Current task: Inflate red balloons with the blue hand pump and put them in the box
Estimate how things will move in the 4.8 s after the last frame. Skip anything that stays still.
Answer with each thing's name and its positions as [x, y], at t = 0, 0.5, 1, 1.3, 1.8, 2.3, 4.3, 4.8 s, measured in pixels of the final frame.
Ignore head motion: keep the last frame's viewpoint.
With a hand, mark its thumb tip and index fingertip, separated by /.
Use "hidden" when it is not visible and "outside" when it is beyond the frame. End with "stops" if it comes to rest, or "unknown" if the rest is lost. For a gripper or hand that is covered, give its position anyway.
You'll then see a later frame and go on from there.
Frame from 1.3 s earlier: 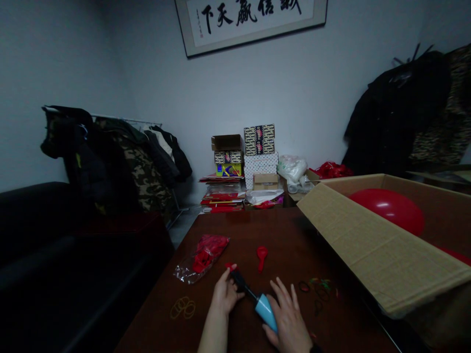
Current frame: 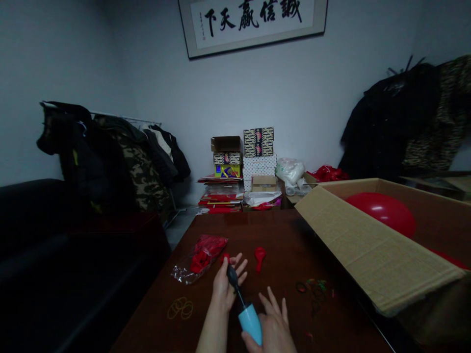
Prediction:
blue hand pump: [249, 318] [251, 334] [252, 330] [251, 306] [256, 330] [258, 328] [244, 298] [251, 327]
red balloon: [225, 258] [208, 240] [215, 232] [226, 236] [219, 236] [220, 245] [224, 228] [205, 229]
left hand: [229, 257]/[234, 261] [215, 251]/[220, 251] [223, 250]/[225, 255] [235, 252]/[237, 259] [229, 244]/[230, 252] [228, 244]/[228, 251] [231, 244]/[233, 253] [213, 239]/[214, 246]
right hand: [245, 337]/[254, 326] [263, 335]/[258, 342] [251, 340]/[256, 340] [249, 316]/[253, 310] [252, 345]/[257, 338] [253, 337]/[258, 338] unknown

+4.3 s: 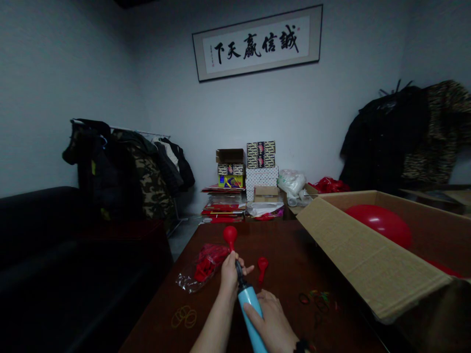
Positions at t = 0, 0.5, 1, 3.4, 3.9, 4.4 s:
blue hand pump: [249, 301] [256, 330] [256, 329] [249, 310] [258, 339] [260, 337]
red balloon: [230, 234] [212, 235] [218, 233] [226, 240] [209, 234] [212, 231]
left hand: [237, 250]/[239, 259] [220, 246]/[221, 252] [223, 247]/[224, 254] [234, 255]/[235, 264] [216, 247]/[217, 253] [219, 244]/[221, 253]

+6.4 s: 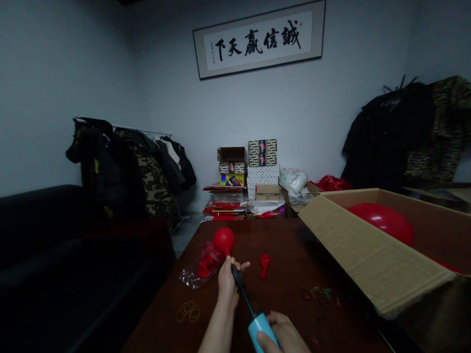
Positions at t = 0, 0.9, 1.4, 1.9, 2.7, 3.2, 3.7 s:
blue hand pump: [260, 329] [260, 328] [264, 341] [264, 325] [261, 323] [266, 342] [261, 329]
red balloon: [224, 240] [222, 239] [214, 238] [234, 238] [223, 240] [213, 238] [226, 240]
left hand: [232, 254]/[234, 263] [226, 250]/[229, 260] [222, 251]/[223, 257] [242, 254]/[243, 264] [233, 252]/[236, 262] [221, 251]/[222, 256] [235, 256]/[236, 265]
right hand: [258, 329]/[260, 334] [257, 342]/[264, 344] unknown

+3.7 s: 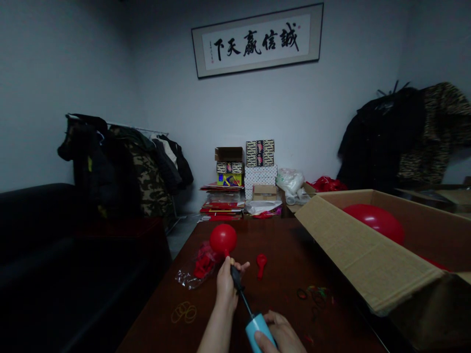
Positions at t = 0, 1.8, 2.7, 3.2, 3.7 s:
blue hand pump: [258, 329] [257, 323] [250, 323] [258, 348] [256, 327]
red balloon: [223, 240] [229, 242] [213, 243] [203, 240] [224, 240]
left hand: [232, 255]/[233, 265] [237, 260]/[241, 270] [225, 255]/[227, 265] [209, 254]/[211, 261] [232, 258]/[234, 268]

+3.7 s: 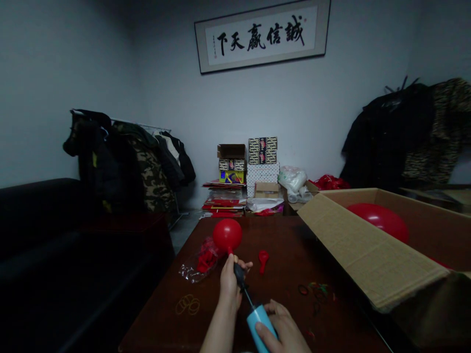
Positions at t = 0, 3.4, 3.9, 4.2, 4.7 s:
blue hand pump: [258, 320] [263, 318] [256, 309] [260, 324] [259, 315]
red balloon: [227, 235] [234, 232] [238, 227] [218, 227] [217, 228]
left hand: [235, 253]/[237, 263] [242, 248]/[242, 259] [242, 247]/[243, 258] [230, 239]/[230, 248] [238, 247]/[237, 254]
right hand: [256, 323]/[257, 326] [262, 326]/[263, 325] [257, 318]/[256, 310] unknown

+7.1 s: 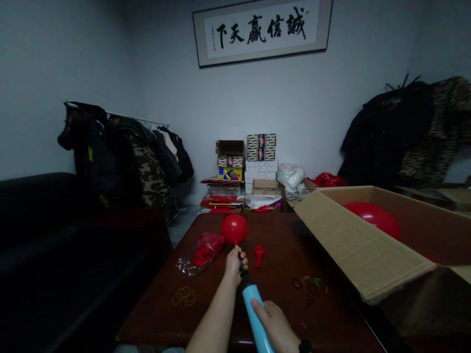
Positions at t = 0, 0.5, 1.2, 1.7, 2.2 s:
blue hand pump: [252, 298] [262, 338] [250, 303] [249, 299] [255, 321]
red balloon: [234, 228] [226, 239] [227, 238] [229, 227] [219, 223]
left hand: [239, 243]/[239, 251] [233, 248]/[233, 254] [237, 255]/[238, 263] [234, 241]/[235, 248] [225, 233]/[226, 239]

